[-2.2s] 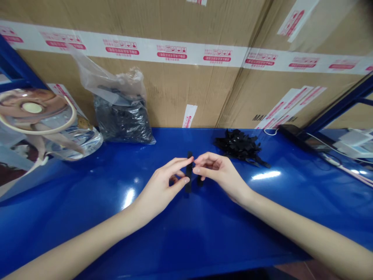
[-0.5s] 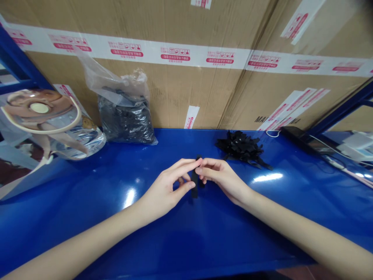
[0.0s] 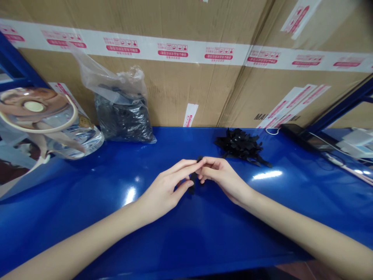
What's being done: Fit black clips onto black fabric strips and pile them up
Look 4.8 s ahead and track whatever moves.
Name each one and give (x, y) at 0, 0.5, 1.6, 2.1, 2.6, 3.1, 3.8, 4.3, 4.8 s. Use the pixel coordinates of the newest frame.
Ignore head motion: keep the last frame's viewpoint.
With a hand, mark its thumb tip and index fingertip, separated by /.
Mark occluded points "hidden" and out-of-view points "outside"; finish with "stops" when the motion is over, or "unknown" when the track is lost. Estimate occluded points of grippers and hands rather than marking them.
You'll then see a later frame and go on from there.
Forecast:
black fabric strip: (194, 177) (194, 176) (193, 173) (195, 173) (193, 174) (193, 197) (195, 172) (192, 176) (194, 172)
small black clip: hidden hidden hidden (160, 185) hidden hidden (186, 176) (188, 171) hidden
left hand: (190, 180)/(208, 164) (190, 180)/(207, 163) (193, 175)/(191, 178) (167, 178)/(167, 178) (164, 179)/(164, 182) (170, 176)/(170, 180) (185, 175)/(185, 180) (185, 170)/(185, 176) (184, 170)/(190, 172)
right hand: (196, 170)/(198, 173) (195, 171)/(194, 171) (194, 171)/(197, 175) (196, 167)/(196, 167) (196, 172)/(192, 169) (195, 185)/(192, 181) (195, 171)/(196, 168) (193, 176)/(194, 175) (196, 170)/(193, 171)

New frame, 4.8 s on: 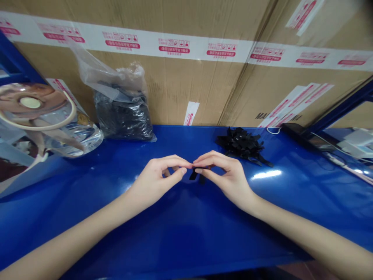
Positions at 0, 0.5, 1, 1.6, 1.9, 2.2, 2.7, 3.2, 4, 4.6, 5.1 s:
black fabric strip: (196, 171) (220, 142) (235, 130) hidden hidden hidden hidden hidden hidden hidden hidden
black fabric strip: (202, 180) (202, 180) (202, 180) (202, 180) (202, 180) (202, 180) (202, 180) (208, 175) (196, 163) (190, 163) (197, 167)
small black clip: (172, 180) (172, 180) hidden hidden hidden (195, 167) hidden hidden hidden hidden hidden
left hand: (186, 168)/(192, 171) (160, 182)/(162, 182) (177, 179)/(182, 176) (180, 174)/(183, 173) (192, 170)/(188, 169) (193, 168)/(193, 162) (198, 163)/(206, 160) (205, 171)/(205, 172) (193, 163)/(192, 166) (192, 167)/(195, 160) (195, 175)/(207, 158)
right hand: (199, 169)/(196, 170) (220, 141)/(220, 143) (239, 129)/(238, 128) (202, 162)/(199, 160) (196, 182)/(189, 177) (199, 170)/(198, 172) (214, 158)/(208, 158) (223, 147)/(216, 145) (212, 154)/(207, 153) (199, 165)/(202, 164) (197, 166)/(200, 166)

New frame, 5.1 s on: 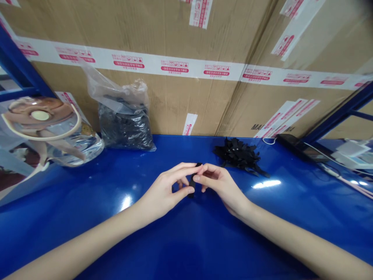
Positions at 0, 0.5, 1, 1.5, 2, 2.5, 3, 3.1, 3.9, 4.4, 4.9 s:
black fabric strip: (194, 180) (195, 178) (192, 180) (193, 180) (189, 184) (192, 177) (194, 176) (194, 176) (196, 177) (234, 150) hidden
left hand: (192, 187)/(204, 170) (185, 184)/(195, 177) (168, 190)/(169, 192) (168, 186)/(167, 193) (185, 183)/(183, 190) (188, 184)/(188, 186) (188, 184)/(192, 179) (188, 181)/(193, 176) (180, 171)/(185, 173) (179, 178)/(186, 178) (181, 179)/(187, 181)
right hand: (194, 178)/(197, 179) (194, 177)/(194, 177) (190, 180)/(191, 178) (190, 181)/(190, 179) (187, 189)/(190, 188) (190, 182)/(191, 182) (195, 177)/(194, 179) (197, 176)/(195, 180) (200, 177)/(196, 178) (223, 146)/(217, 144) (237, 146)/(234, 149)

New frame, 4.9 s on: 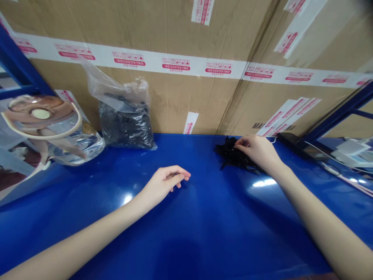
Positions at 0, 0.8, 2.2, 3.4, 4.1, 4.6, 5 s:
pile of black fabric strips: (238, 155) (229, 155) (207, 172) (204, 171) (200, 172) (200, 172) (202, 178)
black fabric strip with clip: hidden hidden hidden hidden (202, 182) (203, 187) (188, 168)
left hand: (185, 177)/(190, 179) (187, 178)/(191, 182) (194, 173)/(196, 174) (199, 180)/(203, 176) (196, 181)/(202, 175) (198, 186)/(203, 183) (186, 166)/(189, 169)
right hand: (239, 145)/(237, 147) (226, 159)/(227, 146) (209, 180)/(205, 179) (213, 174)/(218, 182) (208, 186)/(208, 187) (210, 189)/(209, 190) (197, 202)/(192, 173)

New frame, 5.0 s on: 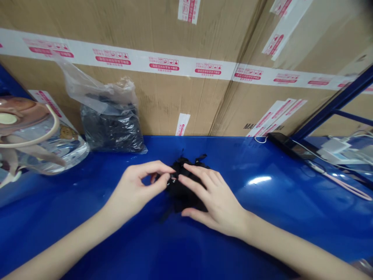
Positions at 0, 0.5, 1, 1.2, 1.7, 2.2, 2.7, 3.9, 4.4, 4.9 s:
pile of black fabric strips: (188, 189) (200, 164) (220, 159) stops
black fabric strip with clip: (172, 179) (171, 171) (177, 185) (181, 189) (180, 199) (178, 185) (174, 195) (182, 207) (182, 207) hidden
black fabric strip with clip: hidden hidden hidden hidden hidden hidden (215, 166) (185, 189) (178, 197) (176, 205)
left hand: (170, 177)/(174, 179) (169, 174)/(172, 175) (177, 184)/(181, 188) (179, 189)/(184, 192) (177, 201)/(180, 210) (176, 185)/(176, 191) (182, 195)/(185, 193) (183, 190)/(189, 192) (184, 198)/(191, 200) (182, 203)/(189, 210)
right hand: (182, 215)/(177, 184) (198, 179)/(188, 171) (194, 188)/(191, 176) (188, 200)/(185, 197) (185, 202)/(188, 204) (185, 210)/(189, 209) (207, 166)/(210, 164) (192, 192)/(193, 191) (191, 201)/(193, 201) (190, 208)/(192, 203)

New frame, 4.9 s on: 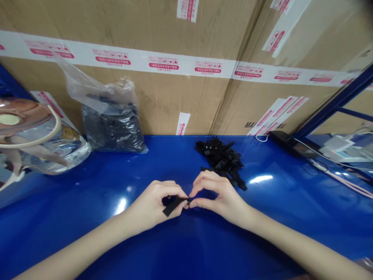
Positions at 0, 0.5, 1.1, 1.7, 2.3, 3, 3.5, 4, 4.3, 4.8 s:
black fabric strip with clip: (176, 204) (176, 206) (177, 207) (175, 214) (179, 195) hidden hidden hidden hidden hidden
black fabric strip with clip: hidden hidden hidden hidden hidden hidden hidden (187, 189) (183, 198) (182, 202)
left hand: (183, 202)/(189, 209) (184, 208)/(190, 213) (183, 203)/(191, 210) (179, 207)/(178, 214) (181, 185)/(175, 197) (169, 189)/(194, 197) (172, 190)/(193, 191) (186, 197)/(193, 177) (187, 197)/(193, 201) (183, 198)/(187, 205)
right hand: (190, 206)/(192, 202) (192, 210)/(191, 210) (193, 206)/(192, 206) (193, 209)/(190, 211) (208, 168)/(207, 165) (217, 153)/(214, 150) (221, 151)/(215, 148) (198, 196)/(194, 193) (195, 203)/(190, 202) (194, 202)/(194, 205)

